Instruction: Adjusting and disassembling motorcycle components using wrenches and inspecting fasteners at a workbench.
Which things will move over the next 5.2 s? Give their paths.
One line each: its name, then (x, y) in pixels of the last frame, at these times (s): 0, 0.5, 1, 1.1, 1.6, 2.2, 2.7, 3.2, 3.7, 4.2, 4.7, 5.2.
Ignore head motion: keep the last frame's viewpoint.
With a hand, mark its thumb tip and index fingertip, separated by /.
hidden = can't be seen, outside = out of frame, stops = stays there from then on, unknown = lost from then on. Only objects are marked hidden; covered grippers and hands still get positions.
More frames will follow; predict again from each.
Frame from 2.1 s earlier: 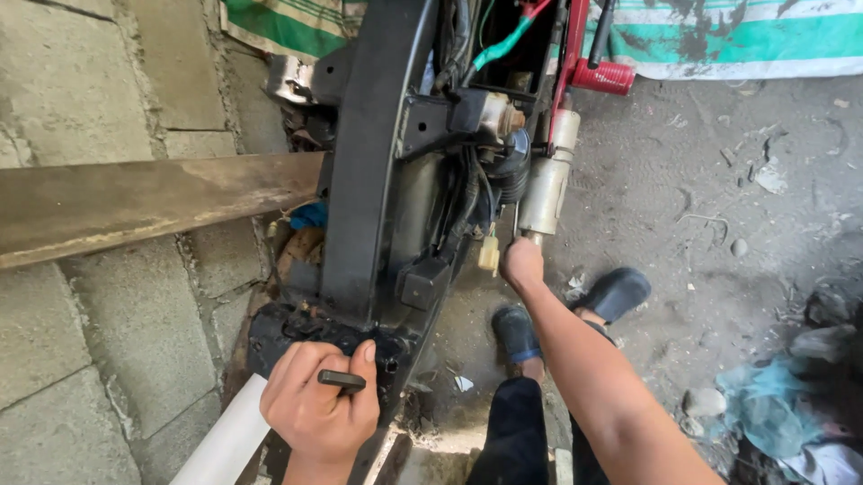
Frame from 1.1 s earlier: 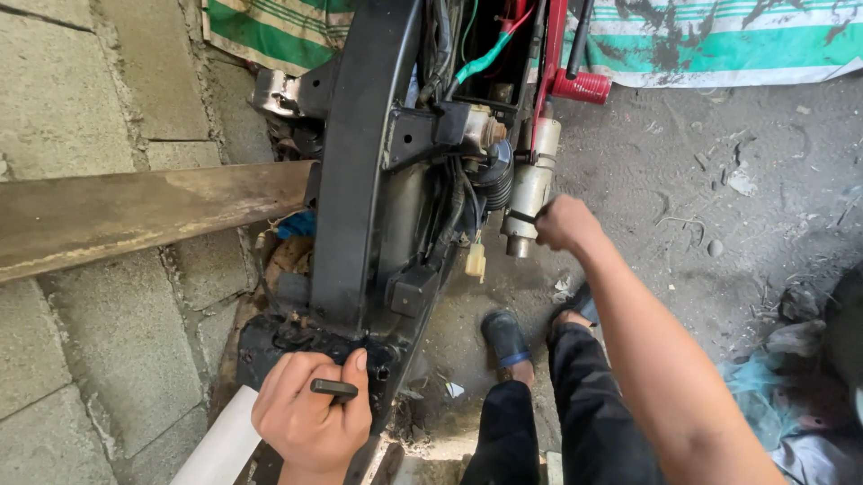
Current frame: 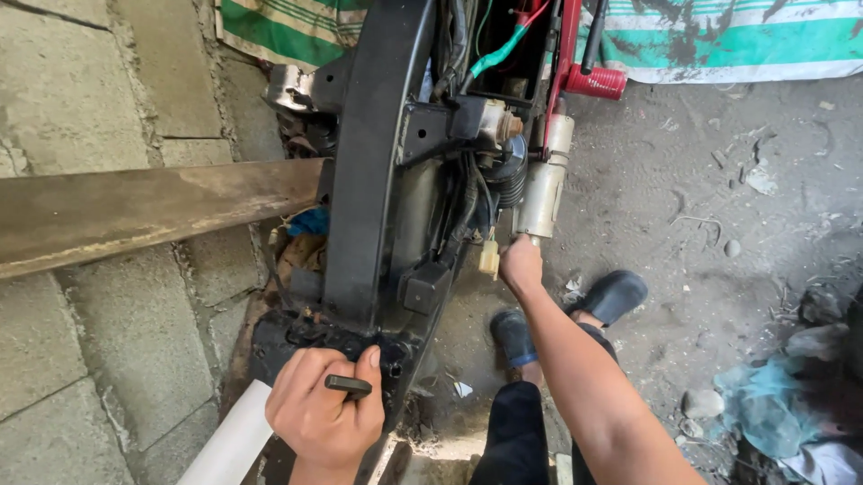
silver combination wrench: (516, 229) (554, 215) (540, 216) (543, 219) (512, 225) (527, 233) (540, 195) (538, 194) (541, 192) stops
black Allen key: (347, 385) (350, 385) (351, 388) (352, 388) (348, 389) (349, 393) (357, 399) (355, 402) (349, 399) stops
right hand: (510, 248)/(511, 248) (555, 235)/(547, 247) (546, 213)/(536, 219) (534, 218)/(531, 219) (516, 241)/(504, 246) (517, 249)/(516, 252) (523, 207)/(522, 212) (518, 204)/(515, 214) (528, 213)/(523, 202) (513, 192)/(531, 208) (520, 207)/(527, 195) (532, 208)/(526, 196)

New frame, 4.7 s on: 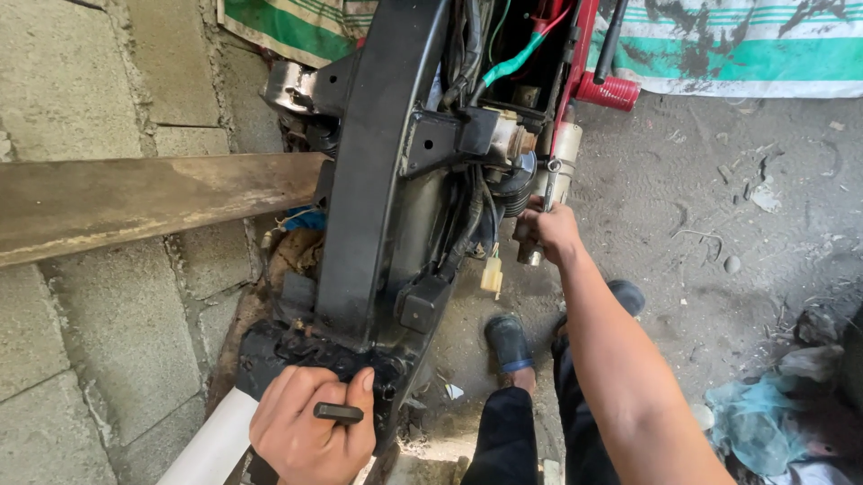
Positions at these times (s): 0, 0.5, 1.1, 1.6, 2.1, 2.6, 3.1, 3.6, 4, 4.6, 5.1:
silver combination wrench: (547, 198) (551, 194) (612, 276) (653, 332) (769, 405) (805, 367) (713, 309) (655, 340) (661, 331) (669, 347) (649, 346)
black Allen key: (337, 412) (337, 413) (335, 395) outside (635, 401) (645, 376) (700, 349) (651, 337) (642, 318) (649, 329) (627, 326)
black coil-spring shock absorber: (514, 187) (514, 187) (514, 187) (514, 187) (514, 187) (514, 187) (514, 187) (514, 187) (514, 187) (520, 160) (543, 160)
left hand: (371, 375)/(354, 400) (370, 376)/(356, 397) (381, 370)/(349, 409) outside (653, 337)/(681, 342) (664, 322)/(688, 328) (731, 374)/(682, 321) (628, 308)/(619, 314) (459, 237)/(470, 221) (488, 162)/(490, 143) (504, 144)/(526, 125)
right hand: (524, 214)/(532, 202) (536, 215)/(530, 203) (573, 289)/(571, 280) (621, 353)/(611, 341) (716, 396)/(715, 371) (777, 400)/(700, 323) (686, 329)/(628, 297) (621, 360)/(630, 371) (634, 339)/(639, 360) (642, 350)/(657, 370) (626, 351)/(627, 366)

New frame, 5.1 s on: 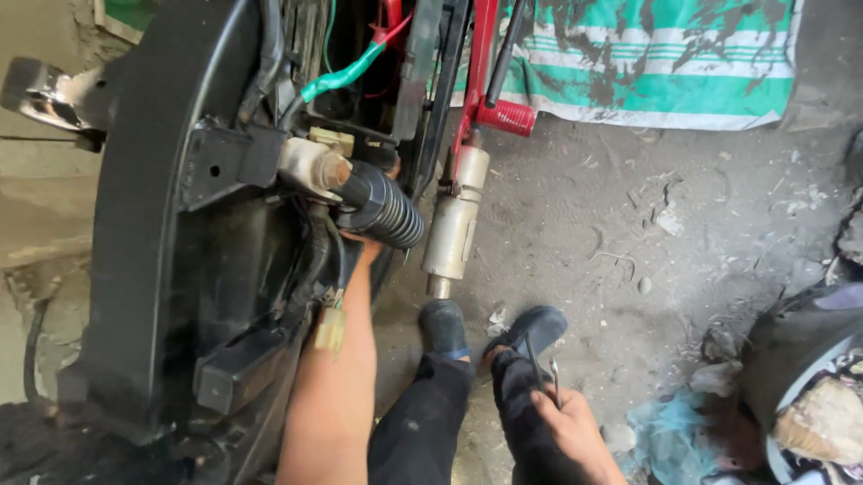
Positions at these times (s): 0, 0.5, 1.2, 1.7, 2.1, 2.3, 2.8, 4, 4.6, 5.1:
silver combination wrench: (557, 388) (579, 376) (529, 315) (553, 331) (553, 322) (548, 327) (538, 331) (560, 350) (589, 379) (586, 392)
black Allen key: (535, 366) (560, 358) (510, 296) (533, 310) (534, 303) (527, 305) (517, 308) (541, 322) (571, 358) (589, 375)
black coil-spring shock absorber: (384, 210) (393, 206) hidden hidden hidden hidden hidden hidden (409, 197) (373, 213)
right hand: (534, 394)/(536, 410) (555, 384)/(563, 404) (505, 323)/(524, 345) (530, 340)/(551, 361) (529, 331)/(546, 352) (524, 335)/(543, 355) (514, 338)/(533, 359) (537, 352)/(551, 372) (561, 383)/(578, 409) (547, 402)/(578, 429)

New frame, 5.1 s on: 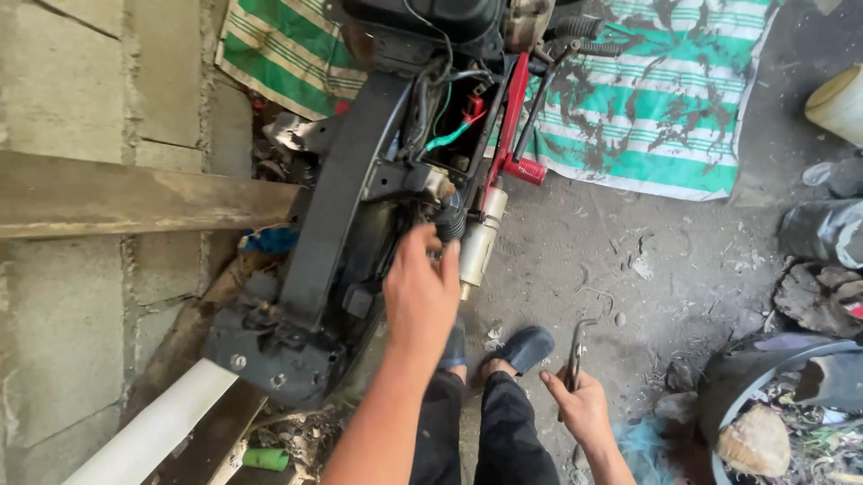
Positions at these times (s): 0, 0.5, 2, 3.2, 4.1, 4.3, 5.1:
silver combination wrench: (572, 366) (502, 239) (481, 190) outside outside hidden hidden
black Allen key: (574, 354) (501, 226) (468, 175) outside outside hidden hidden
steel bolt: hidden hidden (428, 218) outside hidden hidden hidden
left hand: (452, 246)/(434, 232) (436, 214)/(417, 218) (434, 221)/(423, 221) outside unknown
right hand: (543, 372)/(564, 393) (466, 252)/(474, 229) (452, 215)/(459, 204) outside unknown

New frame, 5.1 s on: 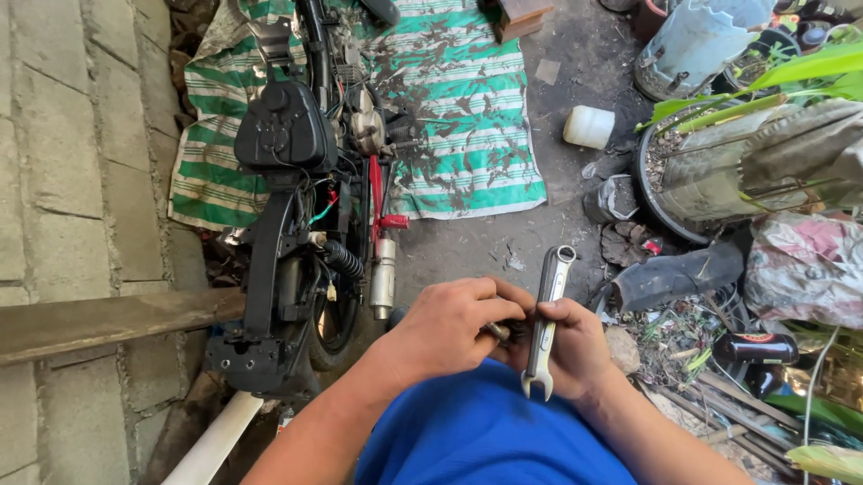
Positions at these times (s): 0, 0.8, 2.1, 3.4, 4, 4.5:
silver combination wrench: (547, 323) (537, 310) (552, 314) (565, 318) (552, 306) (545, 320)
black Allen key: (541, 296) (519, 294) (523, 288) (536, 288) (524, 283) (517, 292)
steel bolt: (496, 330) (454, 320) (473, 326) (483, 325) (477, 320) (478, 330)
dark nuts and washers: (518, 330) (500, 324) (493, 323) (503, 323) (495, 317) (492, 327)
left hand: (492, 334)/(523, 317) (486, 314)/(496, 306) (461, 328)/(462, 330) (469, 325)/(465, 325) (467, 326)/(467, 321) (466, 328)/(459, 334)
right hand: (545, 308)/(485, 281) (509, 324)/(492, 327) (491, 337)/(491, 314) (503, 333)/(500, 313) (497, 322)/(492, 310) (489, 338)/(487, 317)

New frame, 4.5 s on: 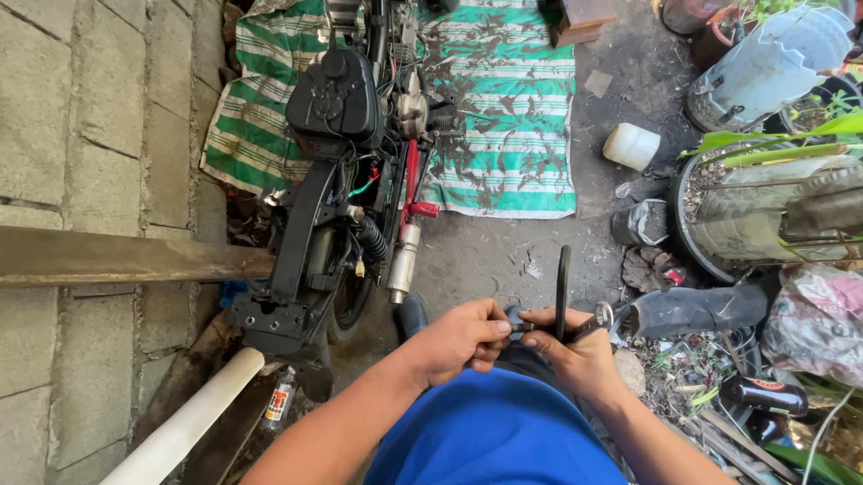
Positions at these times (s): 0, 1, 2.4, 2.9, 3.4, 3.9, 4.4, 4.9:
silver combination wrench: (587, 329) (590, 312) (607, 311) (603, 328) (628, 333) (614, 317) (517, 284) (483, 274)
black Allen key: (561, 296) (563, 285) (578, 282) (573, 300) (603, 309) (594, 301) (514, 277) (480, 266)
steel bolt: (518, 327) (515, 313) (524, 317) (526, 323) (459, 293) (434, 291) (468, 301) (460, 293)
dark nuts and washers: (530, 327) (530, 312) (539, 318) (539, 324) hidden hidden hidden (475, 273)
left hand: (508, 324)/(500, 328) (503, 307)/(505, 308) (517, 322)/(512, 319) (518, 327)/(513, 324) (462, 297)/(461, 301) (432, 294)/(431, 291) (468, 301)/(468, 301) (460, 293)/(460, 294)
right hand: (526, 337)/(525, 317) (526, 323)/(529, 302) (567, 301)/(546, 317) (544, 333)/(539, 317) (565, 332)/(563, 318) (567, 321)/(567, 313) (503, 288)/(505, 287) (477, 277)/(477, 275)

